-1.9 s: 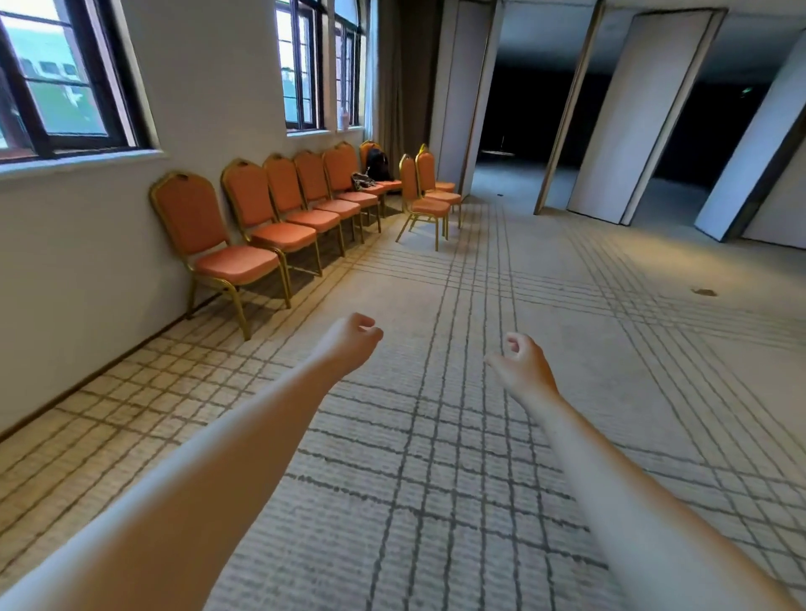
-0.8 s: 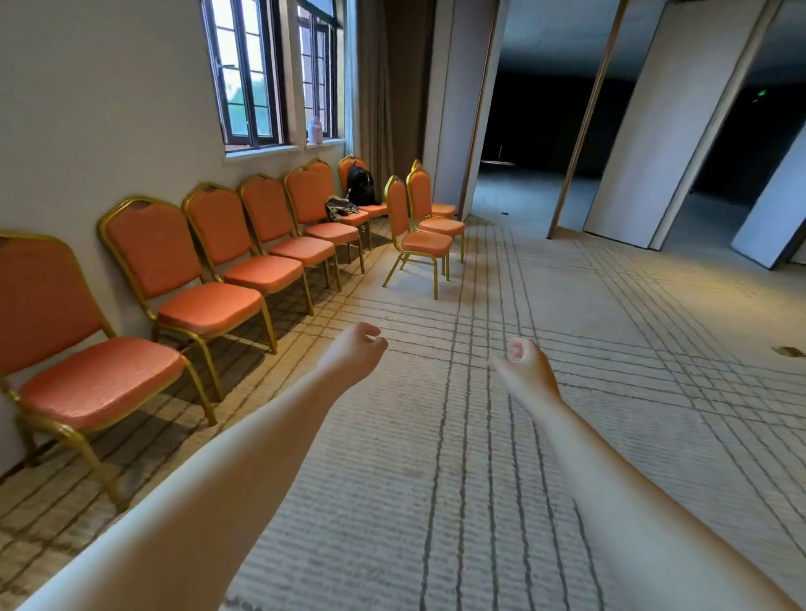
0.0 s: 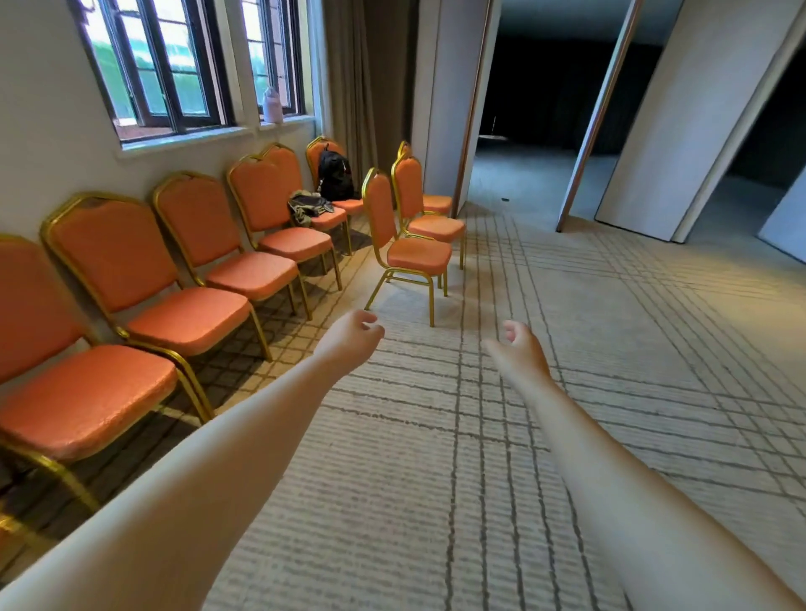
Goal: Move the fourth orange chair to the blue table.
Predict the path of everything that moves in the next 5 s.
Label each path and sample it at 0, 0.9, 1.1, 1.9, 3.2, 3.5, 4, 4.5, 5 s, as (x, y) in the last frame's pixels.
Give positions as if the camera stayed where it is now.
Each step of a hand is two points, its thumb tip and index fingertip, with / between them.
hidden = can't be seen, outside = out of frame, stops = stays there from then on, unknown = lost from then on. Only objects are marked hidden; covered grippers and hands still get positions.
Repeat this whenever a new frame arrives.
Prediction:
orange chair with gold frame: (416, 254) (416, 254) (416, 254) (416, 254) (416, 254) (416, 257) (417, 254) (417, 253) (425, 229)
left hand: (383, 323)/(376, 317) (391, 207)/(389, 209) (398, 197)/(396, 200) (403, 186)/(402, 189) (396, 240)/(389, 242) (395, 239)/(392, 246) (397, 235)/(398, 244) (399, 233)/(398, 243) (410, 206)/(407, 221)
right hand: (482, 337)/(500, 321) (436, 217)/(448, 217) (438, 203)/(449, 203) (434, 194)/(441, 195) (440, 244)/(447, 246) (441, 245)/(448, 251) (440, 243)/(442, 251) (441, 241)/(442, 249) (453, 214)/(453, 229)

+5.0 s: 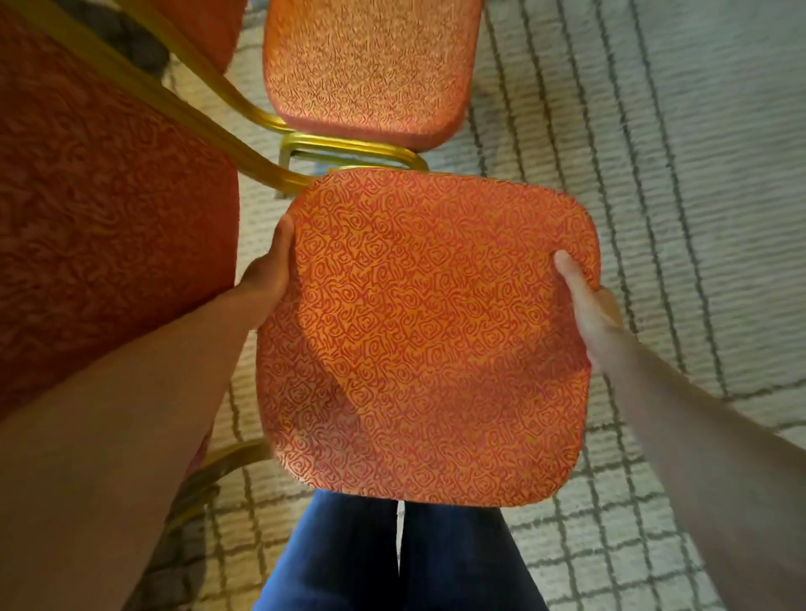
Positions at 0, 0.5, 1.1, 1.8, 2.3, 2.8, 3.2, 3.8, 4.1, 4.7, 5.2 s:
orange chair with gold frame: (422, 334) (553, 439) outside outside outside outside outside outside outside outside outside
left hand: (284, 212)/(306, 257) (482, 156)/(462, 229) outside outside outside outside outside outside outside unknown
right hand: (560, 251)/(551, 292) outside outside outside outside unknown

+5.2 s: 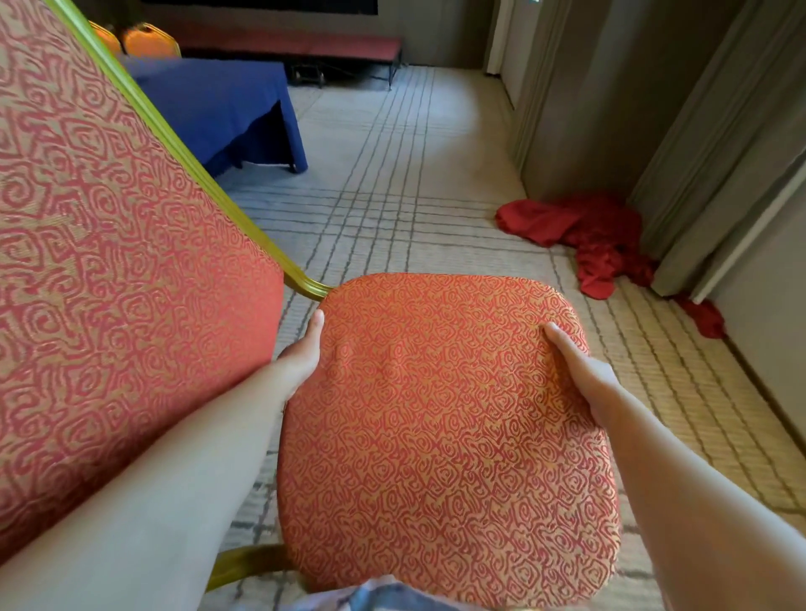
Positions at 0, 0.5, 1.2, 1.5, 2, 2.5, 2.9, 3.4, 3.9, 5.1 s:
orange chair with gold frame: (443, 431) (437, 299) (399, 194) (375, 161) (313, 141) (264, 139) (244, 145) (260, 171) (264, 206) (265, 218)
left hand: (321, 309)/(316, 350) (351, 210)/(346, 250) (328, 140)/(328, 175) (305, 119)/(308, 151) (249, 103)/(253, 144) (206, 125)/(221, 155) (225, 145)/(243, 169) (268, 173)/(282, 189) (281, 214)/(294, 223) (281, 227)/(295, 234)
right hand: (546, 325)/(556, 362) (498, 203)/(509, 243) (427, 115)/(438, 142) (389, 87)/(399, 113) (310, 73)/(319, 99) (233, 80)/(244, 102) (194, 104)/(202, 124) (204, 152)/(210, 166) (214, 194)/(218, 203) (218, 208)/(223, 210)

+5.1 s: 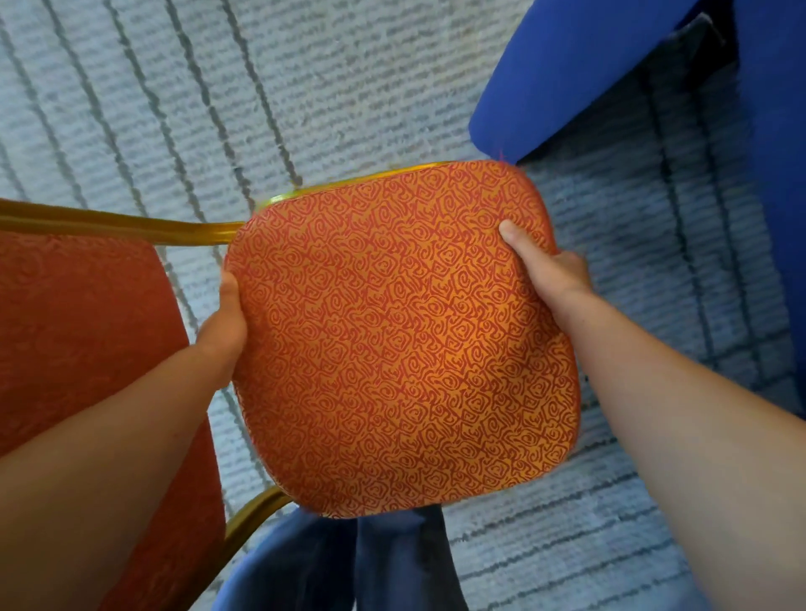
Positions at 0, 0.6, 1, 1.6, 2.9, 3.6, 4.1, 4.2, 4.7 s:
orange chair with gold frame: (401, 338) (392, 351) (392, 351) (392, 351) (392, 351) (391, 358) (391, 368) (389, 370) (467, 345)
left hand: (227, 269)/(248, 311) (265, 300)/(225, 312) (255, 475)/(245, 431) unknown
right hand: (502, 224)/(518, 268) (492, 325)/(553, 299) (470, 583)/(527, 509) unknown

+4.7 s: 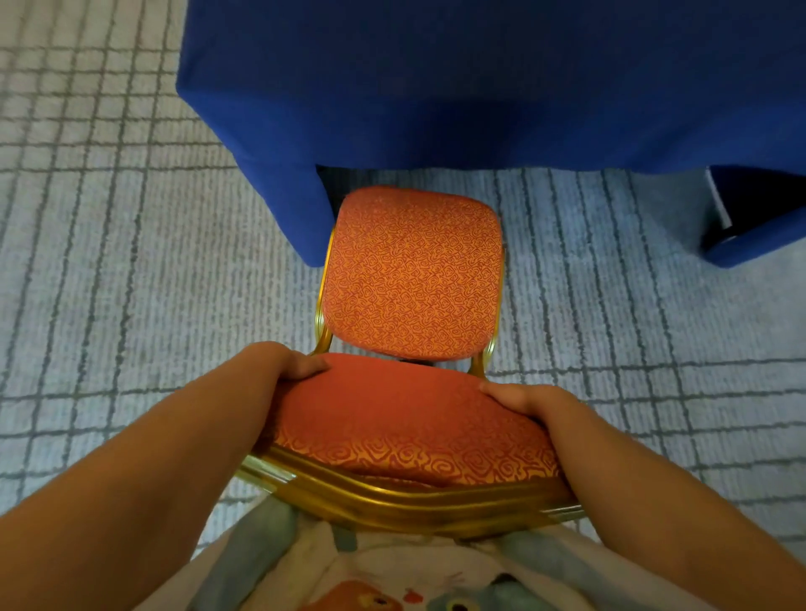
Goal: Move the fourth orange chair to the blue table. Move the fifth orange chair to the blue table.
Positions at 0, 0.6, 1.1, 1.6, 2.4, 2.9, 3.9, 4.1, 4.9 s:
orange chair with gold frame: (412, 280) (408, 175) (397, 174) (417, 152) (406, 130) (406, 130) hidden hidden hidden
left hand: (332, 359)/(296, 391) (355, 190)/(328, 225) (345, 154)/(316, 173) (353, 120)/(333, 139) (201, 83)/(203, 93) outside outside outside unknown
right hand: (476, 381)/(480, 406) (482, 189)/(491, 218) (468, 145)/(477, 158) (462, 115)/(479, 143) (274, 27)/(271, 35) outside outside outside unknown

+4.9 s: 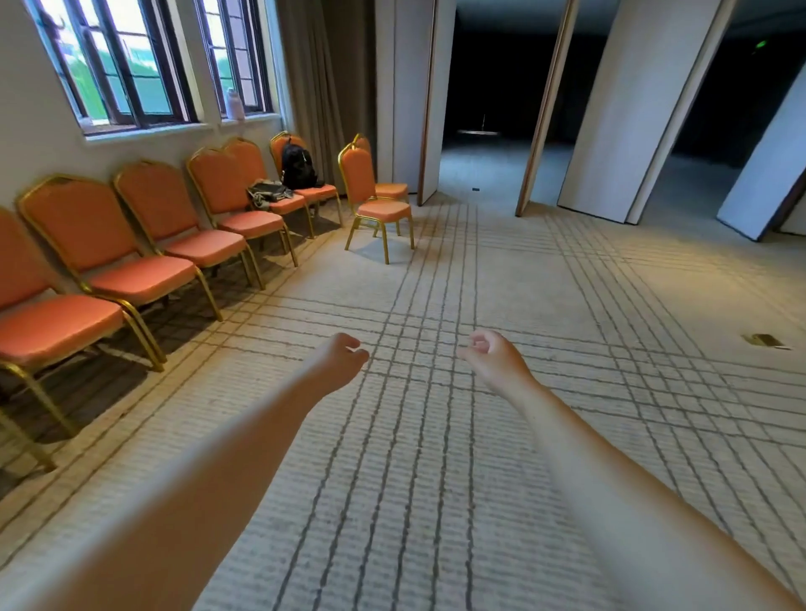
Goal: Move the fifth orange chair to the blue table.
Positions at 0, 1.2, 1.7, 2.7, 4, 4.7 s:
left hand: (365, 350)/(355, 343) (421, 187)/(414, 190) (419, 174)/(413, 177) (414, 157)/(410, 161) (383, 169)/(382, 173) (389, 192)/(390, 196)
right hand: (457, 347)/(467, 337) (455, 187)/(459, 188) (446, 169)/(449, 171) (429, 152)/(430, 153) (382, 158)/(377, 162) (371, 178)/(366, 182)

